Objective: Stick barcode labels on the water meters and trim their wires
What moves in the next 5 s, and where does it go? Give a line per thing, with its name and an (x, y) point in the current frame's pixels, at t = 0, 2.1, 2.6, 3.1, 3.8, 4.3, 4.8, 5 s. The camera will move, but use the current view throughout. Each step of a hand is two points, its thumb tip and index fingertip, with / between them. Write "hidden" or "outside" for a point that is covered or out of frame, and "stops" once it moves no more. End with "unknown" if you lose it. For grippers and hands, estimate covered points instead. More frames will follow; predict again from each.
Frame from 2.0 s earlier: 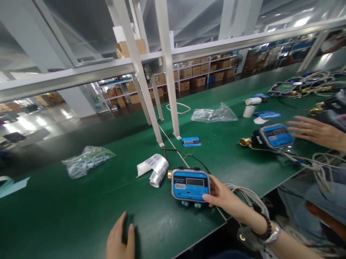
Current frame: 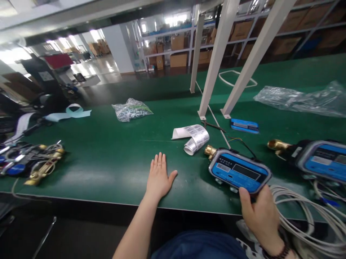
blue water meter with brass pipe and cables: (239, 173) hidden hidden (170, 176) (163, 175) stops
roll of barcode labels: (194, 137) (194, 137) (194, 137) (194, 137) (170, 133) (169, 135) (170, 135) (172, 136)

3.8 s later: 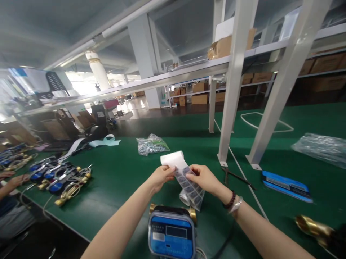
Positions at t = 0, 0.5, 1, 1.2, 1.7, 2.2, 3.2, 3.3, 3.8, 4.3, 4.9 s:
blue water meter with brass pipe and cables: (172, 234) (172, 234) (172, 234) (172, 234) (172, 234) (156, 226) (145, 237) (145, 238) (146, 237) (150, 221) (151, 217)
roll of barcode labels: (185, 178) (181, 180) (183, 182) (185, 185) (177, 190) stops
small barcode sticker: hidden hidden hidden (181, 169) (184, 176) (162, 179) (156, 236) (156, 237) (157, 232) hidden hidden
left hand: (179, 168)/(179, 172) (182, 170)/(180, 168) (179, 162)/(178, 169) (178, 163)/(178, 170) (154, 185)/(157, 187) (145, 229)/(153, 227) (140, 236)/(154, 235) (141, 237)/(155, 235) (141, 239)/(155, 235) (143, 240)/(144, 234) (154, 255)/(148, 236)
right hand: (186, 174)/(185, 173) (181, 167)/(178, 166) (181, 169)/(179, 167) (181, 170)/(180, 168) (188, 188)/(183, 180) (167, 206)/(164, 185) (150, 223)/(140, 211) (151, 223)/(141, 212) (150, 236)/(140, 207) (169, 216)/(164, 204) (164, 214)/(160, 199)

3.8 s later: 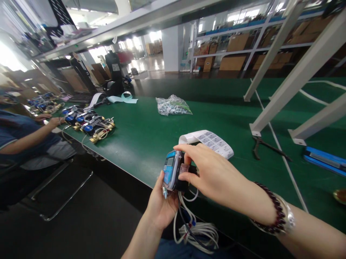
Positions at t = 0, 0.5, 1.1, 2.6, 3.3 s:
blue water meter with brass pipe and cables: (176, 171) (179, 161) (182, 158) (187, 158) (187, 158)
dark wire cutters: (263, 147) (263, 147) (263, 147) (321, 232) (286, 233)
left hand: (165, 173)/(178, 173) (169, 174)/(169, 170) (183, 184)/(173, 172) (304, 239)/(288, 246) (250, 209)/(258, 217)
right hand: (182, 170)/(173, 148) (198, 161)/(190, 153) (190, 159)/(185, 149) (291, 234)/(282, 214) (259, 234)/(255, 207)

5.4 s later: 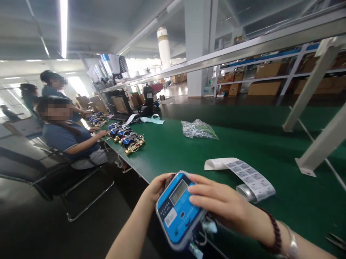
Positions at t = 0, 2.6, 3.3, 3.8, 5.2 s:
blue water meter with brass pipe and cables: (180, 209) (144, 142) stops
blue water meter with brass pipe and cables: hidden outside (236, 225) (236, 225) (236, 230)
roll of barcode labels: (246, 177) (246, 177) (237, 178) (243, 182) (224, 168)
right hand: (203, 202)/(191, 196) outside (242, 167)/(237, 157) (254, 169)/(249, 167) (302, 197)/(293, 193)

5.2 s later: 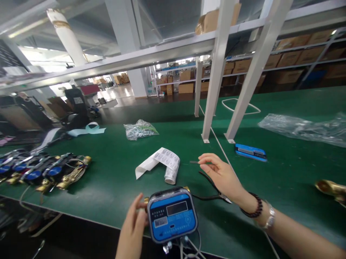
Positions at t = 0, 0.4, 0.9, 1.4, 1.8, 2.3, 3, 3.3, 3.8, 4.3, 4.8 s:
blue water meter with brass pipe and cables: (172, 217) (159, 207) (154, 205) (153, 204) (152, 204) (156, 203) (156, 197) stops
dark wire cutters: (211, 181) hidden hidden hidden hidden hidden (224, 187) (237, 181) (240, 186) (243, 178) (278, 199)
small barcode sticker: (194, 163) (180, 171) (163, 200) (162, 201) (161, 201) hidden hidden hidden hidden hidden hidden
left hand: (145, 202)/(142, 194) (145, 207)/(150, 205) (145, 205)/(157, 206) (145, 205)/(157, 206) (145, 205)/(157, 207) (141, 208)/(154, 206) unknown
right hand: (197, 167)/(194, 166) (186, 177)/(183, 176) (158, 190)/(151, 175) (158, 190)/(153, 176) (159, 191)/(151, 181) (165, 189)/(156, 171) (237, 195)/(233, 203) (231, 196)/(238, 173) (243, 192)/(237, 181) (237, 187)/(233, 180) (257, 208)/(249, 190)

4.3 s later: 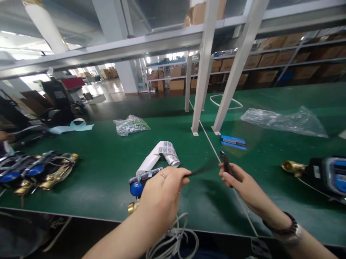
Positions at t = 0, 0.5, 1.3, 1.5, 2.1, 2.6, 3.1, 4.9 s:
blue water meter with brass pipe and cables: (48, 168) (48, 168) (48, 168) (48, 168) (48, 168) (48, 168) (48, 168) (36, 180)
blue water meter with brass pipe and cables: (145, 184) (145, 184) (145, 184) (145, 184) (145, 184) (145, 184) (139, 190) (90, 183)
dark wire cutters: (226, 164) (253, 176) (217, 200) (208, 199) (201, 200) (222, 173) hidden hidden
left hand: (178, 174)/(187, 174) (240, 188)/(239, 185) (199, 193)/(196, 196) (189, 186)/(191, 193) (184, 193)/(189, 194) (149, 245)/(144, 234) outside (69, 191)/(62, 178)
right hand: (221, 172)/(218, 167) (235, 185)/(230, 172) (210, 202)/(201, 187) (201, 205)/(192, 188) (194, 210)/(184, 194) (217, 175)/(219, 166) (151, 187)/(142, 180) (108, 177)/(90, 178)

